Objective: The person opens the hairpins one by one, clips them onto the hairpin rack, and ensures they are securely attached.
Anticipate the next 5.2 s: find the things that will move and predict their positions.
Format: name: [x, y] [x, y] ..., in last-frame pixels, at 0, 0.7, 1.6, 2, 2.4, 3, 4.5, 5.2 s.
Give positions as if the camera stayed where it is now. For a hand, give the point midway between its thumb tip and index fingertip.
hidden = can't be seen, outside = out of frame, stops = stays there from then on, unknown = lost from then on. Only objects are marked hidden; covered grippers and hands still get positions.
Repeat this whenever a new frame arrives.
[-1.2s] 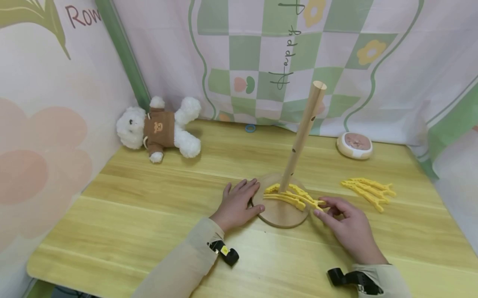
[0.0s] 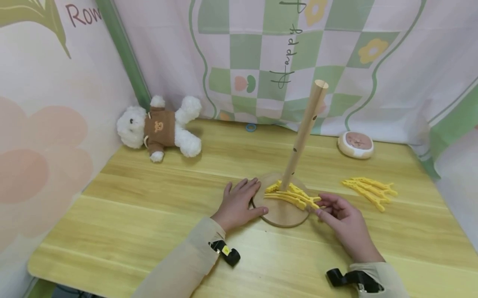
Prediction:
yellow hairpin: [297, 195] [297, 195] [295, 194] [295, 195] [294, 193] [292, 193] [288, 193] [287, 193]
right hand: [326, 202] [325, 203] [325, 201] [324, 201] [324, 200] [322, 199] [315, 199] [315, 201]

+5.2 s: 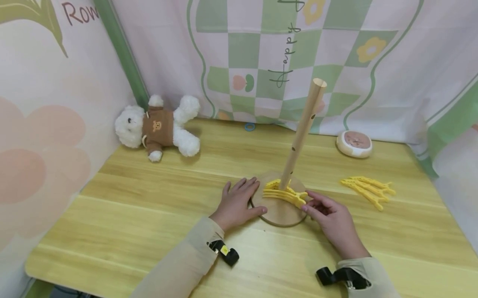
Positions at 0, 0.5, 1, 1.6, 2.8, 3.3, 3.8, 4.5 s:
yellow hairpin: [364, 192] [364, 192] [364, 192] [364, 192] [363, 196] [363, 193] [349, 190] [331, 185]
right hand: [314, 200] [314, 198] [321, 196] [348, 193] [382, 203] [386, 201] [373, 193] [355, 192]

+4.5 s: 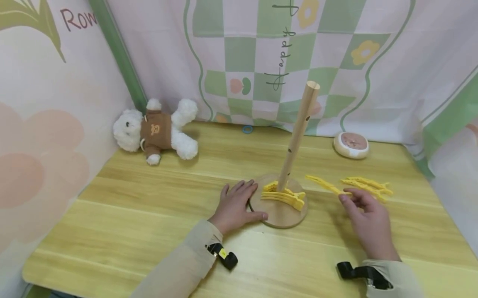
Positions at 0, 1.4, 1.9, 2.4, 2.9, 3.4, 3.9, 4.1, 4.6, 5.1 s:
yellow hairpin: [328, 185] [305, 188] [298, 189] stops
right hand: [352, 193] [326, 196] [319, 195] [318, 193] [318, 192] [321, 193] stops

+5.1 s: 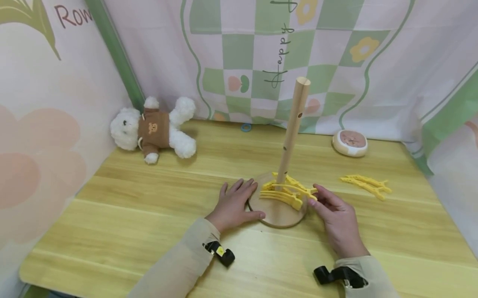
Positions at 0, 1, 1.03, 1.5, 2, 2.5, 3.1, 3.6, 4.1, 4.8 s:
yellow hairpin: [294, 187] [289, 188] [289, 188] [288, 188] [286, 188] [285, 190] stops
right hand: [321, 191] [316, 191] [316, 191] [313, 191] [308, 191] [306, 194] [304, 195] [315, 191] [344, 189] [392, 194]

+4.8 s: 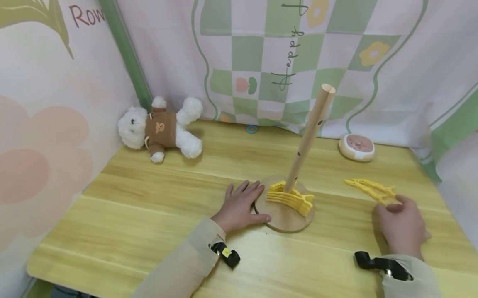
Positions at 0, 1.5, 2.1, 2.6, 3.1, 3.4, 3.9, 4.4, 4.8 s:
yellow hairpin: [370, 191] [323, 187] [316, 190] [302, 191] [304, 191] [304, 191] [303, 191] stops
right hand: [399, 199] [349, 198] [339, 200] [327, 200] [329, 197] [328, 197] [326, 197] stops

